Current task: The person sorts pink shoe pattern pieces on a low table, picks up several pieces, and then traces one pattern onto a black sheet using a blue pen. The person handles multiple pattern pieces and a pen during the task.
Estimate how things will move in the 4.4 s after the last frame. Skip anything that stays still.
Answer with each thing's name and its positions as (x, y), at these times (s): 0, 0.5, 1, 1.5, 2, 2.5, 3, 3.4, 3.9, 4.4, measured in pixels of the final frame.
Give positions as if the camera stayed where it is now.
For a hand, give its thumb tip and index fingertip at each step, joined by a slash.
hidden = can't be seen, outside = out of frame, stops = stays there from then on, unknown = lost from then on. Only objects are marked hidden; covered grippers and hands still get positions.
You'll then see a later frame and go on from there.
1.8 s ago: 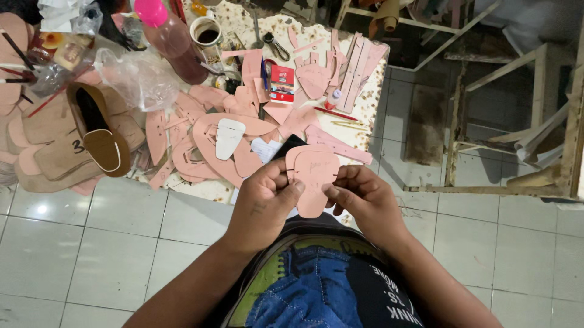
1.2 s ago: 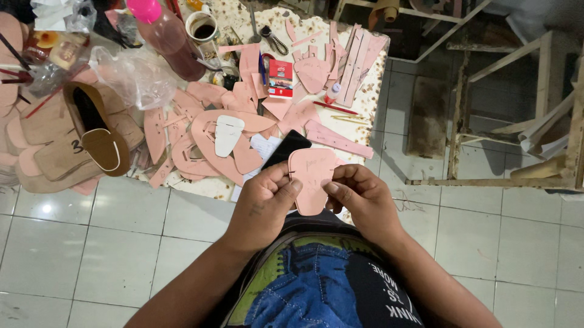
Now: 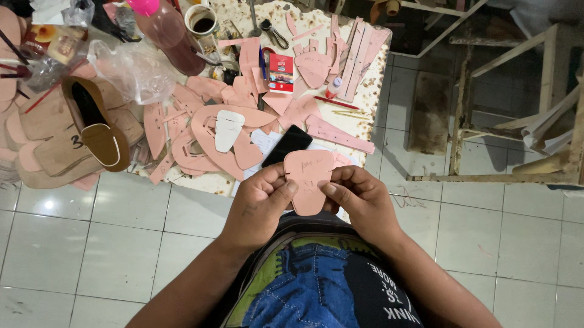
stacked pink shoe pattern pieces: (308, 179) (310, 175) (307, 167) (310, 169) (310, 171) (308, 173) (309, 174) (311, 175) (312, 174) (317, 161)
left hand: (296, 183)/(308, 172) (295, 178)/(309, 166) (293, 166)/(304, 157) (297, 171)/(308, 161) (300, 175)/(309, 166) (299, 175)/(305, 167) (298, 177)/(304, 167) (300, 177)/(307, 168) (302, 177)/(308, 167) (287, 174)/(299, 156)
right hand: (329, 185)/(326, 184) (331, 182)/(328, 180) (330, 178)/(325, 178) (325, 182)/(324, 184) (325, 184)/(325, 186) (325, 187)/(322, 187) (327, 186)/(322, 188) (327, 187)/(326, 189) (325, 192)/(328, 188) (342, 178)/(343, 168)

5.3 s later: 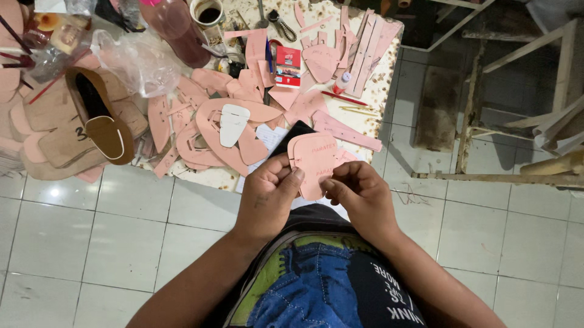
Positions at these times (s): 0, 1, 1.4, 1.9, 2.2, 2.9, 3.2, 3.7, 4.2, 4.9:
stacked pink shoe pattern pieces: (313, 163) (311, 166) (310, 167) (312, 167) (312, 169) (310, 169) (316, 173) (279, 179) (222, 204) (261, 190)
blue pen: (269, 56) (269, 56) (269, 56) (269, 56) (269, 56) (269, 56) (269, 56) (269, 56) (262, 47) (305, 116)
left hand: (301, 172)/(310, 159) (298, 173)/(309, 161) (297, 173)/(308, 161) (298, 175)/(310, 161) (299, 176)/(311, 162) (299, 175)/(308, 163) (305, 182)/(313, 168) (267, 182)/(275, 177) (210, 207)/(217, 200) (251, 192)/(259, 188)
right hand: (330, 181)/(336, 175) (326, 181)/(329, 180) (325, 180)/(329, 181) (327, 181)/(329, 182) (327, 183)/(330, 183) (328, 187)/(327, 185) (330, 193)/(334, 189) (313, 185)/(308, 183) (269, 85)/(282, 68) (300, 150)/(302, 137)

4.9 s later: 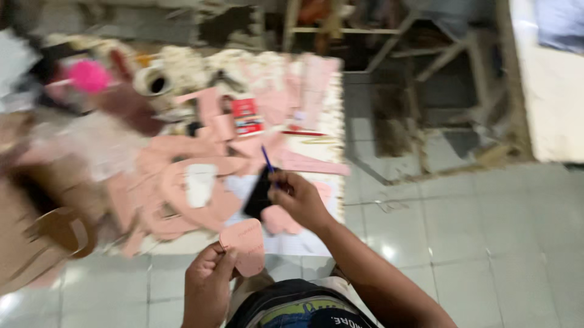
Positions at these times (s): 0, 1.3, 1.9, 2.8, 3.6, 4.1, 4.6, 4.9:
stacked pink shoe pattern pieces: (244, 245) outside (581, 94) stops
blue pen: (269, 166) outside outside outside outside outside outside outside
left hand: (233, 251)/(241, 243) outside (580, 103)/(583, 91) (579, 102)/(578, 91) (574, 99)/(580, 91) (579, 101)/(578, 89) stops
right hand: (273, 194)/(272, 180) outside (583, 93)/outside outside stops

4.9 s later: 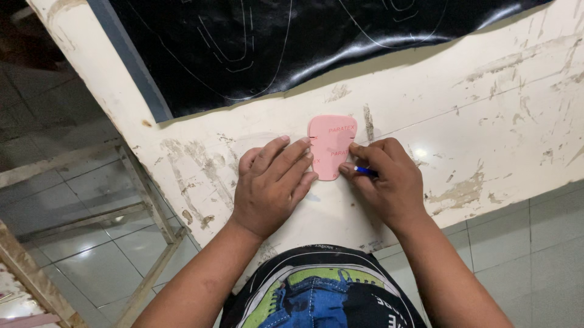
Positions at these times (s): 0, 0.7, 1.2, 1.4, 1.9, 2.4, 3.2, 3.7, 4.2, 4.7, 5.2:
blue pen: (364, 170) (356, 172) (359, 169) (370, 158) (359, 155) (359, 156) (368, 163) (373, 155) (424, 144) (404, 96) (360, 111)
left hand: (314, 174)/(310, 155) (311, 179)/(321, 140) (311, 175)/(321, 144) (309, 173)/(319, 146) (310, 169)/(319, 142) (311, 167)/(318, 141) (316, 179)/(323, 163) (315, 181)/(328, 161) (331, 177)/(334, 153) (336, 176)/(338, 143) (324, 179)/(330, 154)
right hand: (343, 168)/(353, 148) (333, 184)/(349, 149) (343, 178)/(350, 148) (355, 170)/(357, 144) (335, 177)/(352, 146) (334, 176)/(352, 146) (345, 175)/(363, 135) (359, 163)/(359, 130) (405, 134)/(400, 128) (374, 108)/(372, 100) (356, 133)/(354, 117)

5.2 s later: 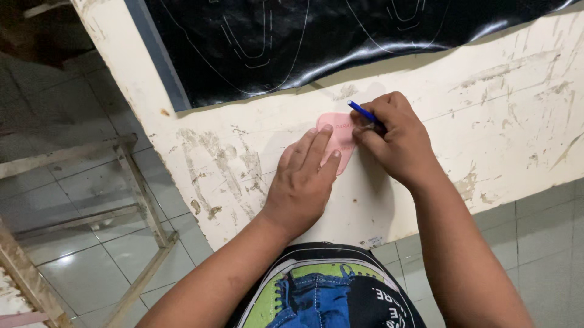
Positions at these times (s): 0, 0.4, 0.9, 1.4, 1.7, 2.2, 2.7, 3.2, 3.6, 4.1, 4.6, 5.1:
stacked pink shoe pattern pieces: (338, 139) (338, 140) (338, 141) (337, 140) (337, 141) (337, 142) (336, 140) (337, 139) (337, 139) (338, 134) (324, 133) (324, 133)
blue pen: (364, 112) (361, 112) (355, 123) (351, 127) (355, 125) (351, 129) (358, 125) (371, 124) (371, 124) (417, 113) (358, 115) (329, 99)
left hand: (330, 174)/(335, 150) (332, 174)/(335, 153) (328, 176)/(330, 144) (320, 171)/(331, 147) (318, 174)/(331, 146) (322, 175)/(331, 139) (322, 176)/(332, 158) (324, 176)/(332, 157) (325, 173)/(334, 157) (328, 179)/(341, 151) (345, 178)/(342, 152) (340, 172)/(342, 161)
right hand: (359, 132)/(358, 118) (358, 132)/(358, 119) (348, 171)/(356, 115) (343, 172)/(354, 115) (350, 170)/(355, 114) (343, 173)/(354, 116) (350, 162)/(354, 116) (372, 137)/(363, 118) (375, 140)/(366, 125) (404, 117)/(386, 124) (333, 126)/(335, 118) (313, 123)/(321, 119)

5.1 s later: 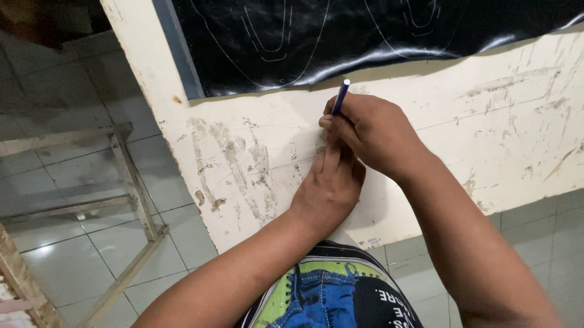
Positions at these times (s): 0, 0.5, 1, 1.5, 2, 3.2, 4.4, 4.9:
stacked pink shoe pattern pieces: (332, 132) (332, 131) (333, 131) (337, 128) (346, 128) (355, 137) stops
blue pen: (340, 98) (340, 99) (357, 88) (383, 93) (412, 111) (405, 153) (405, 158) (393, 175)
left hand: (345, 171)/(348, 161) (348, 172)/(348, 162) (350, 171)/(352, 154) (348, 171)/(350, 160) (344, 168)/(358, 132) (341, 160)/(355, 141) (337, 159)/(353, 143) (339, 159)/(352, 147)
right hand: (324, 121)/(331, 117) (325, 120)/(333, 114) (335, 105)/(338, 108) (358, 104)/(358, 101) (383, 115)/(379, 111) (381, 149)/(382, 137) (382, 149)/(381, 141) (372, 165)/(373, 156)

